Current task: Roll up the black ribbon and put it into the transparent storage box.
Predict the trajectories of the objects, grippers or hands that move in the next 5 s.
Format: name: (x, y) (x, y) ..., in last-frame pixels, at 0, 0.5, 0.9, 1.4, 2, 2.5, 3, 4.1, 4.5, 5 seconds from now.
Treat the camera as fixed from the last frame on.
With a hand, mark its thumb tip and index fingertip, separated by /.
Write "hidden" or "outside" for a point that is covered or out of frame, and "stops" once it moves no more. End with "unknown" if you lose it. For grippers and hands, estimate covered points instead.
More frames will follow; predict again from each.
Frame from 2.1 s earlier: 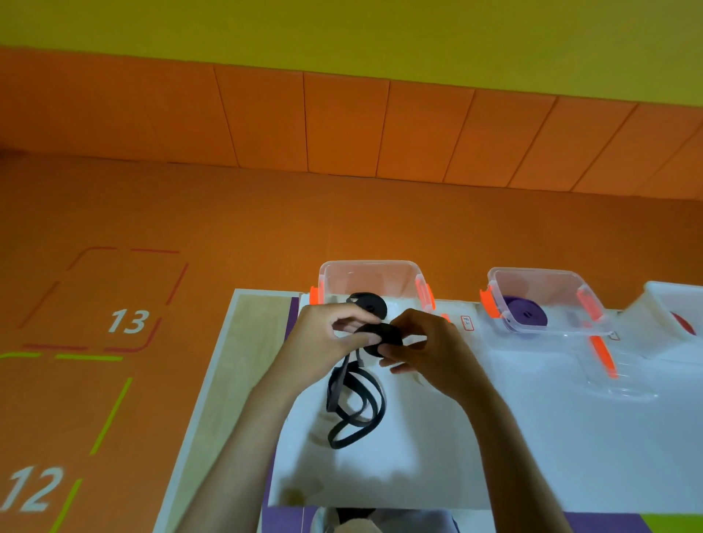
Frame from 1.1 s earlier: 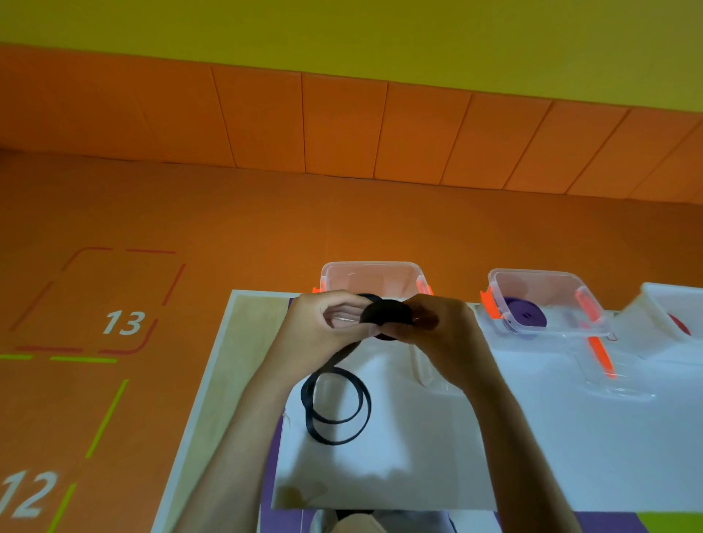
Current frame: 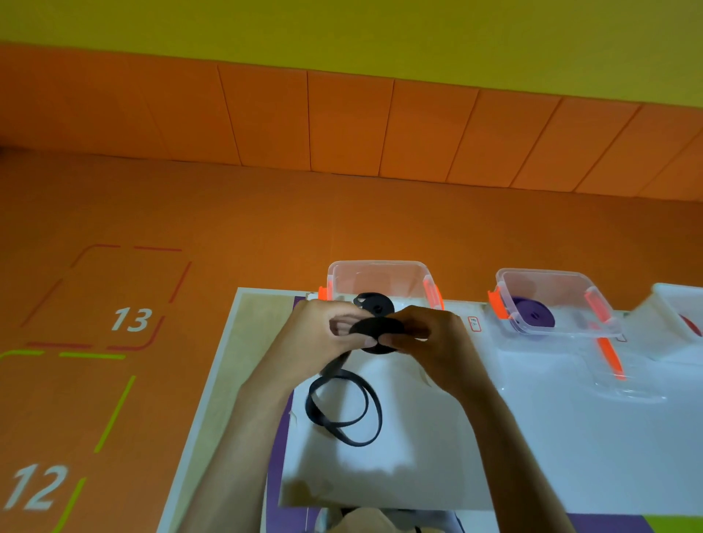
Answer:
black ribbon: (377, 332) (378, 329) (371, 335) (370, 339) (382, 324) (377, 332) (382, 329) (381, 329) (382, 311) (385, 299)
left hand: (372, 344)/(379, 324) (369, 343)/(372, 327) (363, 343)/(368, 326) (365, 354)/(364, 339) (365, 334)/(366, 315) (366, 340)/(366, 320) (362, 330)/(364, 314) (376, 328)/(374, 317) (365, 305)/(365, 286) (359, 305)/(357, 293)
right hand: (383, 337)/(384, 322) (385, 339)/(388, 327) (382, 345)/(383, 334) (382, 349)/(380, 323) (397, 334)/(398, 322) (389, 344)/(391, 325) (391, 333)/(393, 314) (394, 332)/(388, 315) (400, 313)/(391, 300) (399, 311)/(398, 298)

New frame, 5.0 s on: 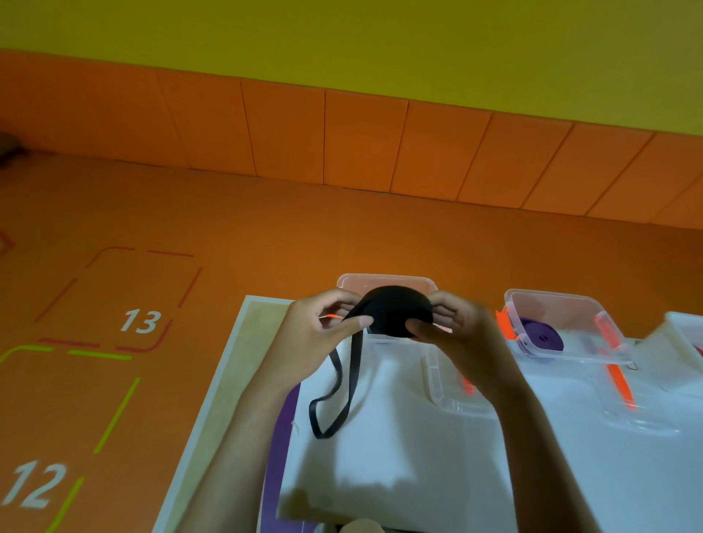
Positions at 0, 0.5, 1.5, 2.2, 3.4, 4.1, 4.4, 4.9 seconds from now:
black ribbon: (394, 312) (398, 321) (397, 325) (396, 341) (399, 341) (400, 318) (406, 310) (426, 307)
left hand: (369, 316)/(367, 305) (368, 310)/(370, 297) (376, 321)/(371, 306) (376, 343)/(374, 318) (379, 337)/(380, 324) (333, 400)/(347, 382) (315, 420)/(320, 419) (301, 421)/(293, 417)
right hand: (408, 325)/(408, 312) (411, 339)/(408, 325) (404, 345)/(400, 324) (413, 313)/(397, 324) (408, 327)/(404, 319) (426, 304)/(418, 297) (432, 296)/(424, 291) (447, 294)/(442, 289)

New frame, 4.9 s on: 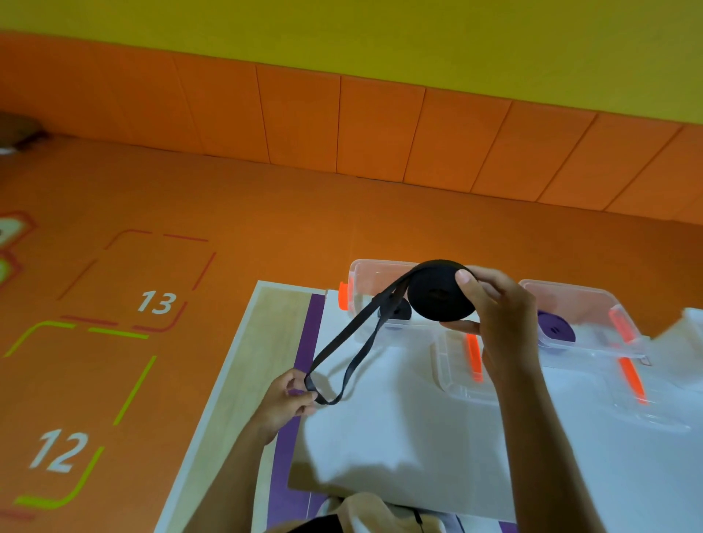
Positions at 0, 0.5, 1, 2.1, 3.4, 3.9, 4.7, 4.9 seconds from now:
black ribbon: (439, 291) (448, 296) (447, 300) (411, 331) (404, 317) (402, 330) (392, 326) (390, 325)
left hand: (313, 398)/(305, 394) (317, 407)/(315, 399) (294, 400)/(286, 396) (392, 330)/(390, 322) (382, 315)/(381, 295) (382, 333)/(382, 319) (370, 328)/(377, 314) (367, 330)/(366, 323)
right hand: (461, 277)/(457, 271) (467, 281)/(466, 276) (465, 283)/(465, 279) (419, 325)/(415, 312) (409, 321)/(405, 298) (415, 325)/(406, 308) (404, 335)/(401, 315) (403, 337)/(400, 316)

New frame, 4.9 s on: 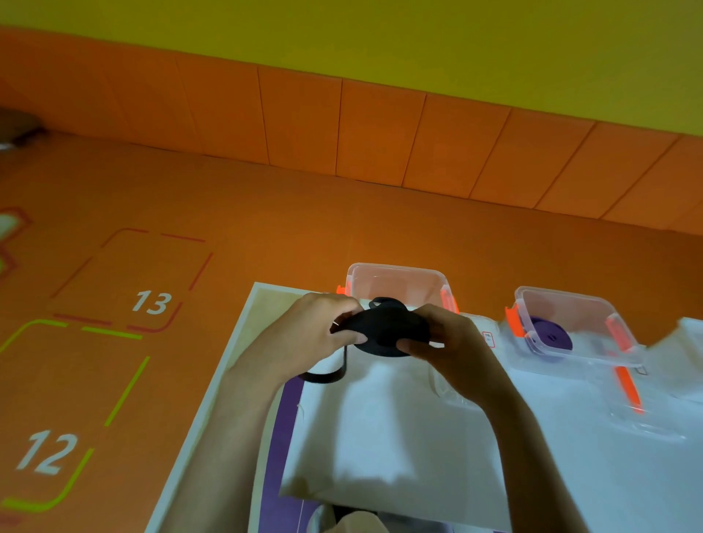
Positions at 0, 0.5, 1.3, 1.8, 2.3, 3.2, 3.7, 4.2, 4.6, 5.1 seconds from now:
black ribbon: (388, 331) (390, 336) (402, 302) (387, 298) (381, 330) (419, 308) (401, 305) (394, 311) stops
left hand: (365, 335)/(363, 328) (371, 341)/(374, 333) (369, 287)/(365, 277) (356, 290)/(350, 277) (360, 307)/(350, 293) (398, 299)/(392, 286) (383, 303)/(385, 295) (381, 307)/(375, 300) (391, 301)/(389, 290) (415, 327)/(413, 333)
right hand: (400, 343)/(399, 322) (397, 343)/(397, 317) (421, 298)/(435, 269) (413, 299)/(426, 290) (397, 327)/(402, 297) (433, 314)/(440, 296) (416, 306)/(412, 298) (404, 315)/(403, 311) (433, 300)/(432, 288) (476, 366)/(480, 356)

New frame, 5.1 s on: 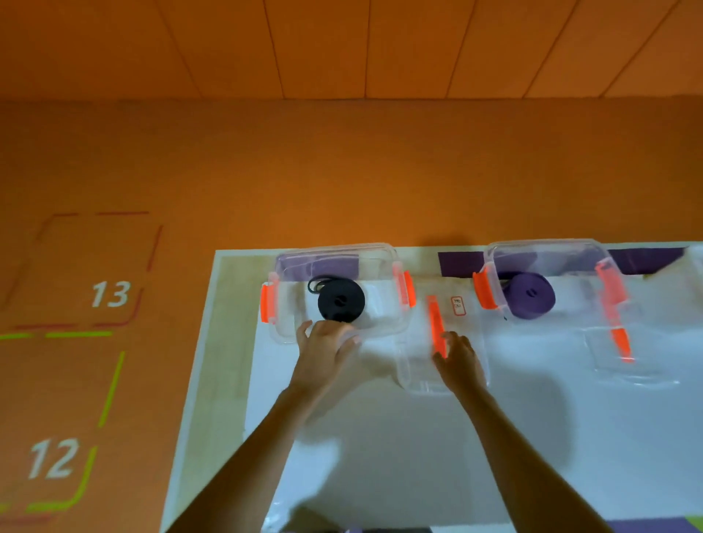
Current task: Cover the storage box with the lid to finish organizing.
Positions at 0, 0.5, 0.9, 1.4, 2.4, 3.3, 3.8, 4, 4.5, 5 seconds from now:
clear lid with orange handle: (438, 332) (436, 337) (455, 399) (429, 360) (336, 292) (336, 289) (329, 290) stops
left hand: (355, 333)/(357, 336) (357, 335)/(350, 331) (341, 353)/(348, 329) (306, 340)/(313, 322) (278, 303)/(265, 296) (279, 305)/(265, 290) (427, 325)/(432, 302) (487, 334)/(498, 316) (511, 349)/(535, 309) (516, 345)/(528, 313)
right hand: (439, 352)/(444, 336) (434, 349)/(457, 327) (442, 418)/(466, 409) (423, 399)/(440, 372) (392, 281)/(403, 273) (396, 282)/(402, 269) (550, 365)/(543, 358) (600, 373)/(593, 366) (627, 349)/(630, 332) (634, 356)/(643, 348)

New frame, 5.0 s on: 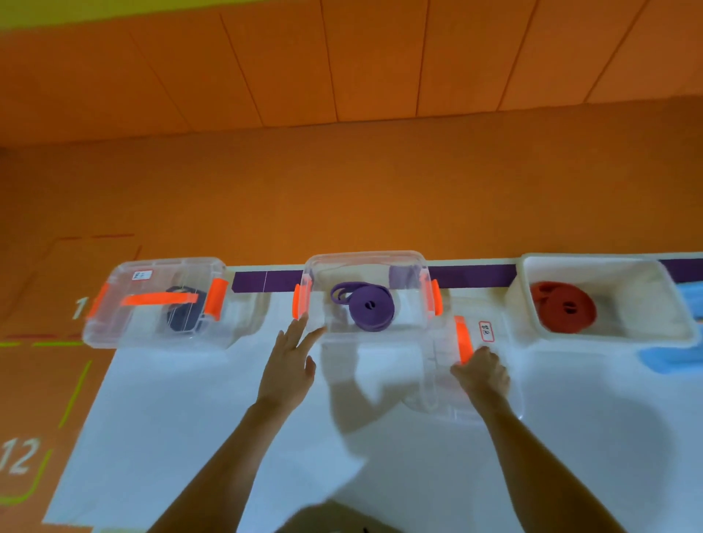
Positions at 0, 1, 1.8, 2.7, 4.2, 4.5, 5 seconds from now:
clear lid with orange handle: (467, 360) (448, 352) (368, 294) stops
blue lid with orange handle: (683, 341) (683, 341) (683, 341) (683, 341) (683, 341) (683, 341) outside
left hand: (305, 354)/(321, 323) (301, 328)/(307, 314) (311, 295)/(295, 294) (312, 292)/(302, 284) (577, 345)/(590, 306) (596, 357)/(588, 317) (592, 358)/(583, 320)
right hand: (459, 372)/(476, 365) (451, 383)/(465, 359) (410, 281)/(439, 267) (426, 283)/(431, 289) outside outside outside

